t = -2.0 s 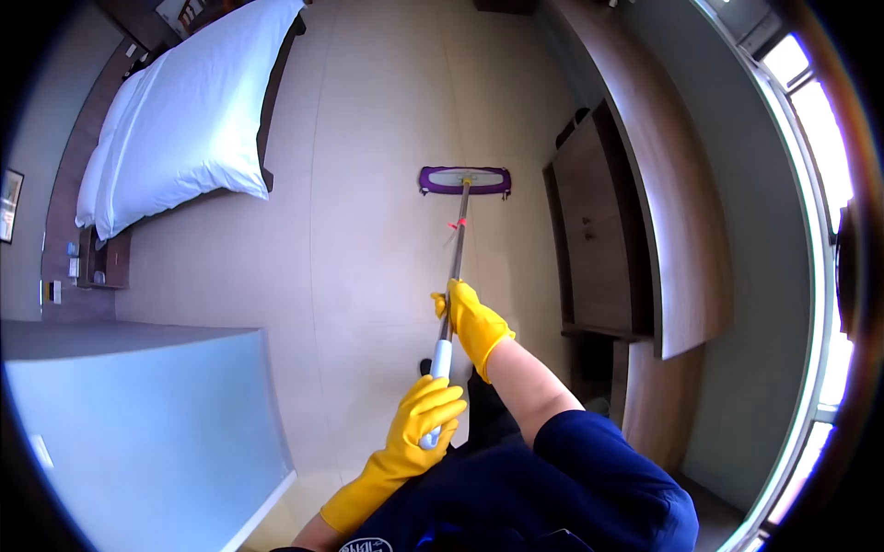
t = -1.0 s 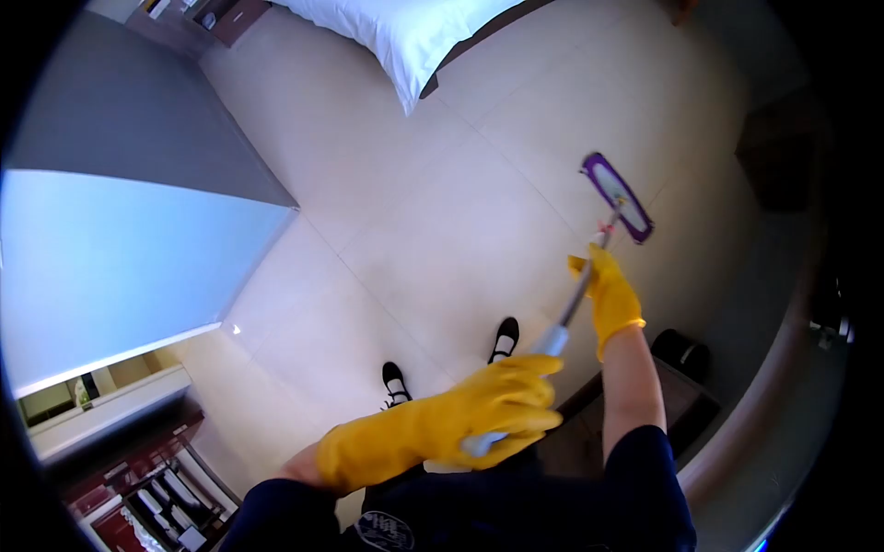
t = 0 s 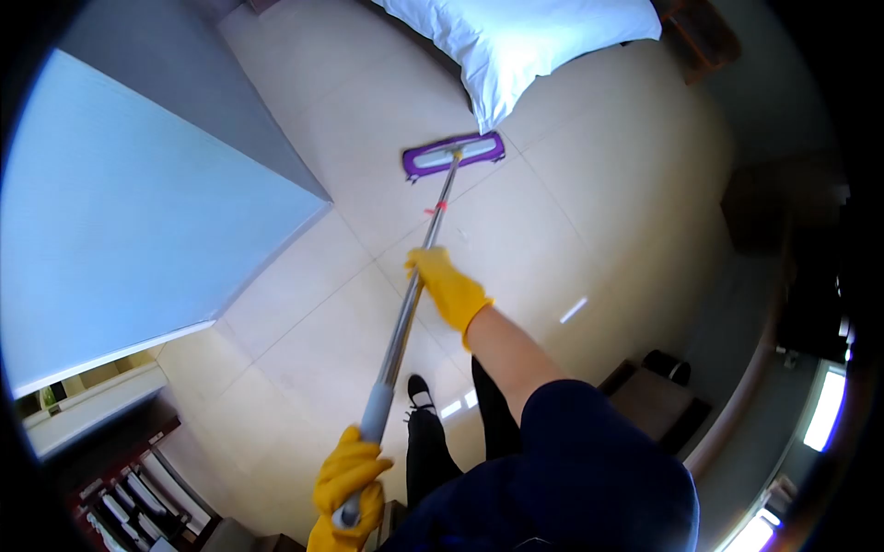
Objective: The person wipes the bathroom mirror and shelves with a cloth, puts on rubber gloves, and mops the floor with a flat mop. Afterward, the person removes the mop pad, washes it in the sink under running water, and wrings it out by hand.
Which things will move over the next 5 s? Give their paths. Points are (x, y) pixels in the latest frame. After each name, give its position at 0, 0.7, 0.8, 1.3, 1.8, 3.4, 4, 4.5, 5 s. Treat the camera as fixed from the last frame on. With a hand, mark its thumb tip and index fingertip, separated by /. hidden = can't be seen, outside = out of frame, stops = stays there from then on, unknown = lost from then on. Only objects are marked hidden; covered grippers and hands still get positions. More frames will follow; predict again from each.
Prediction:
flat mop with metal pole: (441, 208) (356, 126) (349, 104) (338, 209) (467, 346) hidden (329, 537) (165, 454) (178, 478)
purple mop pad: (453, 155) (354, 79) (343, 65) (369, 148) (531, 315) hidden (341, 536) (173, 452) (194, 482)
left hand: (382, 476)/(384, 464) (403, 365)/(393, 356) (413, 293)/(398, 277) (177, 523)/(175, 464) outside/(135, 542) unknown
right hand: (408, 249)/(410, 255) (347, 198)/(354, 202) (342, 162)/(349, 167) (325, 255)/(339, 251) (389, 344)/(422, 330) unknown

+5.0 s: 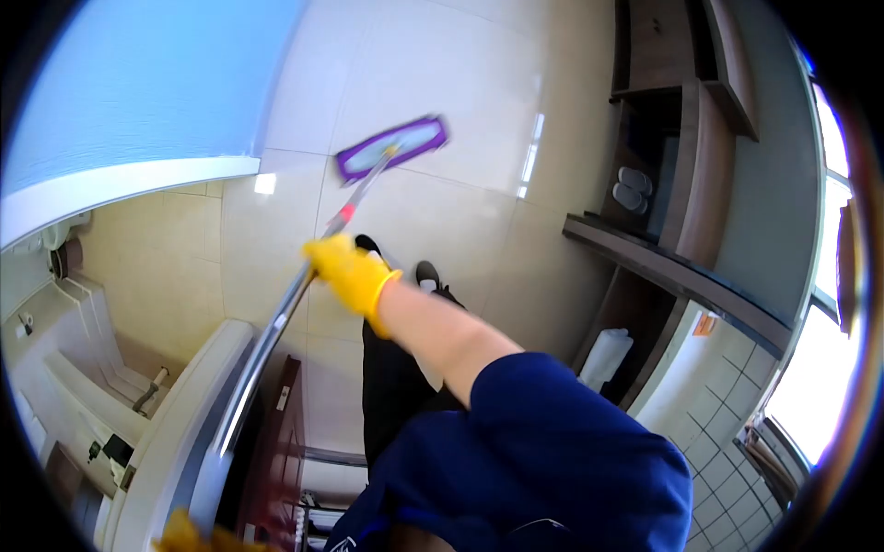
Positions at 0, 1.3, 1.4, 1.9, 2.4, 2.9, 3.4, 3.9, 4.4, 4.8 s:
flat mop with metal pole: (345, 214) (369, 380) (371, 389) (464, 393) (224, 474) (235, 465) (186, 411) (213, 401) (111, 331) (93, 314)
purple mop pad: (392, 148) (405, 350) (406, 362) (469, 378) (213, 463) (217, 445) (163, 392) (166, 369) (89, 317) (74, 301)

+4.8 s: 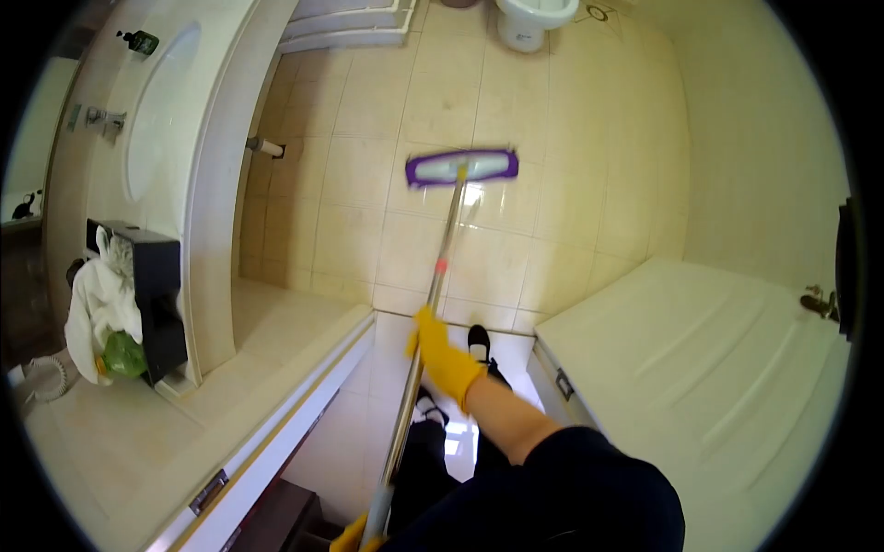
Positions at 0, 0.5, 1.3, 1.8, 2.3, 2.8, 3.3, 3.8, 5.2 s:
flat mop with metal pole: (441, 266) (413, 81) (312, 210) (298, 131) outside outside (395, 70) hidden hidden
purple mop pad: (461, 167) (422, 25) (309, 145) (332, 88) outside outside outside hidden hidden
left hand: (382, 533)/(374, 514) (340, 342)/(341, 330) outside unknown
right hand: (425, 309)/(414, 322) (409, 123)/(398, 146) (325, 273)/(329, 310) (278, 215)/(269, 230) (464, 44)/(457, 50) (523, 15)/(515, 23) (387, 42)/(387, 49) (182, 82)/(174, 106) outside

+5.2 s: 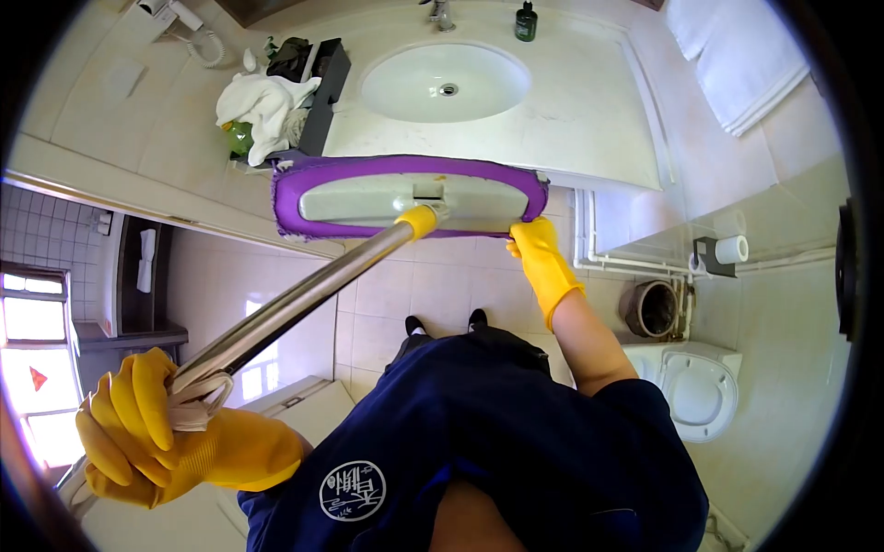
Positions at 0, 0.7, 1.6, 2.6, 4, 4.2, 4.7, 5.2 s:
flat mop with metal pole: (269, 317) (229, 223) (271, 121) (362, 61) (374, 108) (367, 113) (364, 111) (373, 109)
purple mop pad: (409, 196) (363, 101) (459, 28) (445, 78) stops
left hand: (91, 432)/(130, 452) (67, 277)/(84, 283) (151, 73)/(155, 79) (318, 6)/(333, 14) (330, 58)/(335, 64) (325, 75)/(329, 79) (326, 50)/(329, 62) (357, 36)/(354, 39)
right hand: (513, 226)/(514, 225) (441, 125)/(463, 65) outside outside (488, 81)/(485, 91) (484, 68)/(485, 66) (475, 78)/(474, 79) (463, 87)/(462, 88)

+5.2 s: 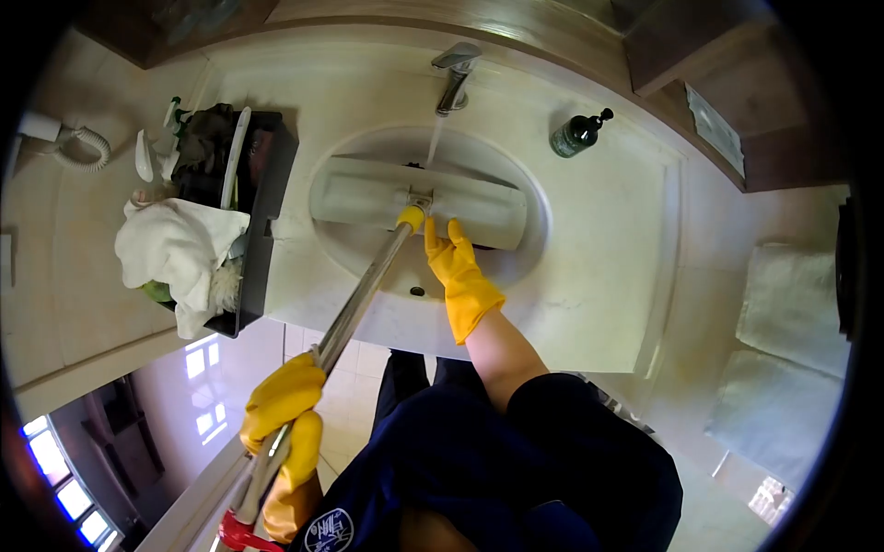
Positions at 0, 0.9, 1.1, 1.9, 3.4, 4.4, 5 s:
flat mop with metal pole: (336, 338) (302, 354) (292, 391) (208, 543) (113, 253) stops
purple mop pad: (439, 237) (439, 237) (439, 237) (439, 237) (435, 201) (419, 194) (394, 204)
left hand: (323, 421)/(312, 398) (224, 440)/(213, 367) (184, 478)/(184, 408) unknown
right hand: (456, 222)/(454, 218) (468, 218)/(467, 209) (496, 226)/(497, 213) (308, 383)/(303, 377) (462, 234)/(459, 220) (446, 211)/(450, 180) (394, 237)/(387, 218)

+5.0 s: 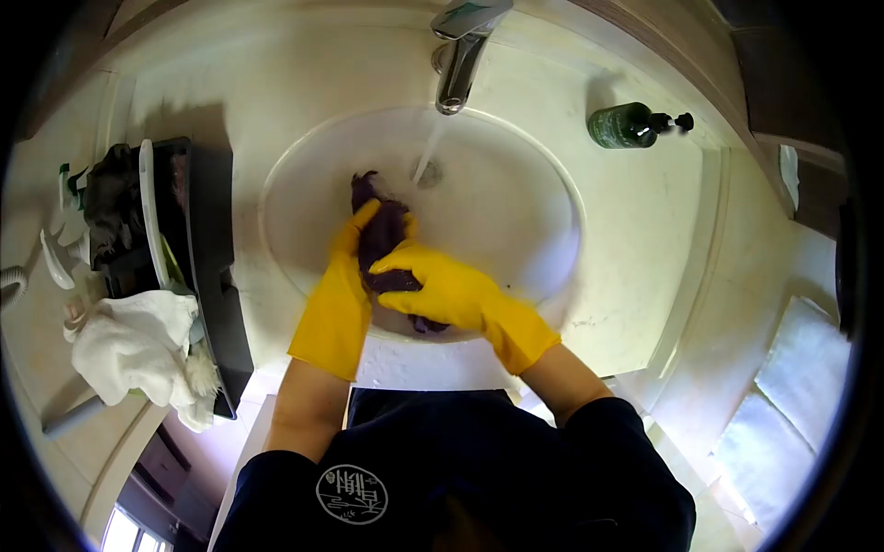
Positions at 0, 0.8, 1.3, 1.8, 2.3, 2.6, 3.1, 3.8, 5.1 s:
purple mop pad: (385, 246) (415, 197) (398, 265) (419, 206) (400, 257) (435, 257) (454, 231) (417, 249) (373, 249)
left hand: (372, 204)/(397, 211) (319, 212)/(331, 214) (387, 208)/(407, 214) (331, 204)/(341, 207) (384, 199)/(401, 199) (414, 217)/(432, 218) (352, 217)/(349, 209) (390, 202)/(412, 203) (365, 230)/(386, 222)
right hand: (393, 294)/(378, 264) (428, 208)/(430, 172) (391, 282)/(384, 263) (447, 219)/(447, 175) (399, 308)/(387, 286) (461, 232)/(465, 225) (504, 252)/(521, 219) (428, 298)/(408, 265) (376, 316)/(359, 289)

